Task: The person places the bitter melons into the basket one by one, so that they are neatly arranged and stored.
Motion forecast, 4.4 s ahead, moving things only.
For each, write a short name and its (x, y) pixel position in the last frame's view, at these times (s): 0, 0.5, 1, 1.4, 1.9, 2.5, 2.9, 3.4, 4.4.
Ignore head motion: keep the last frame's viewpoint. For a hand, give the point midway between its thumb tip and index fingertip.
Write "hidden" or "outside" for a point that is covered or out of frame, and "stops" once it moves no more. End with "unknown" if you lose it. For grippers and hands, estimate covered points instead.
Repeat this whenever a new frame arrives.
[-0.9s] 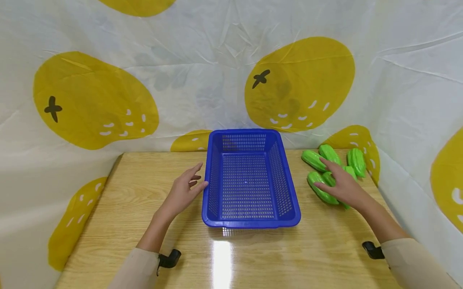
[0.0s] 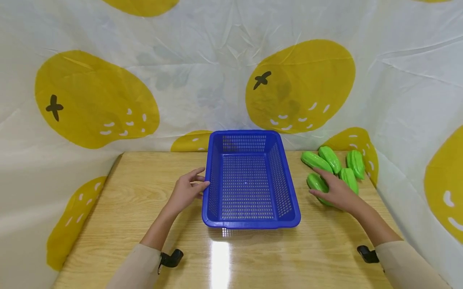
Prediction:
green bitter melon: (319, 188) (316, 190) (313, 190) (312, 189) (314, 182) (314, 170) (310, 161) (298, 153) (260, 156)
right hand: (317, 180) (316, 185) (314, 189) (314, 187) (316, 179) (317, 167) (313, 158) (300, 150) (261, 156)

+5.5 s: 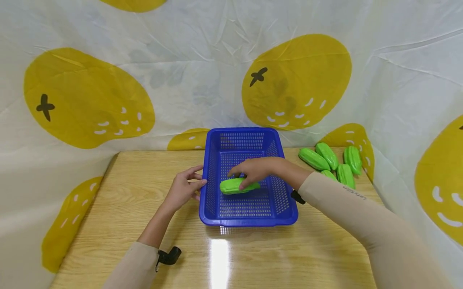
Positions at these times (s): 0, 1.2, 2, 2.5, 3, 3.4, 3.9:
green bitter melon: (239, 186) (234, 206) (233, 211) stops
right hand: (237, 184) (239, 208) (241, 212) (239, 210) (238, 200) (241, 189) (260, 167)

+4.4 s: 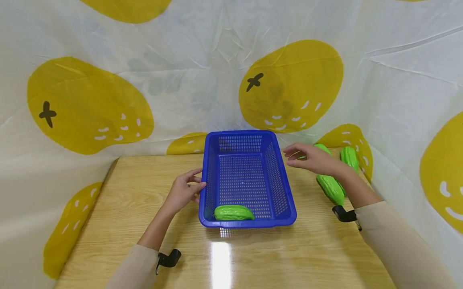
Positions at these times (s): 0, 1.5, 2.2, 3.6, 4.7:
green bitter melon: (331, 188) (331, 188) (327, 188) (322, 188) (318, 166)
right hand: (291, 158) (328, 177) (331, 183) (323, 185) (321, 161)

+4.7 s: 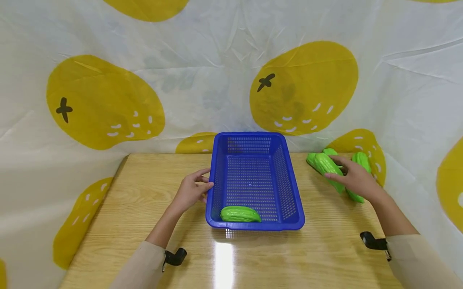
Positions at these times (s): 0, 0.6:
green bitter melon: (329, 170) (307, 161)
right hand: (332, 166) (310, 156)

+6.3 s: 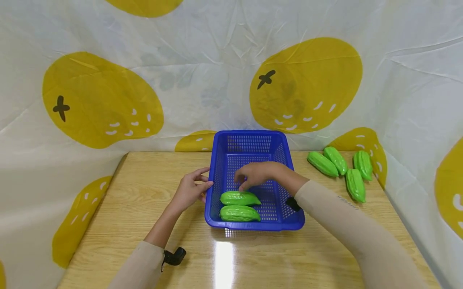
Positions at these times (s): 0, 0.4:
right hand: (242, 188) (250, 171)

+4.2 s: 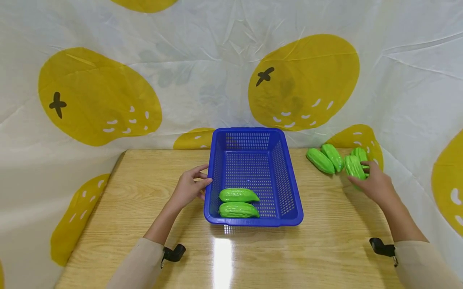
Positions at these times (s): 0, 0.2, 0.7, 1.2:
green bitter melon: (355, 170) (350, 167) (329, 158) (309, 150)
right hand: (362, 169) (355, 165) (336, 157) (315, 149)

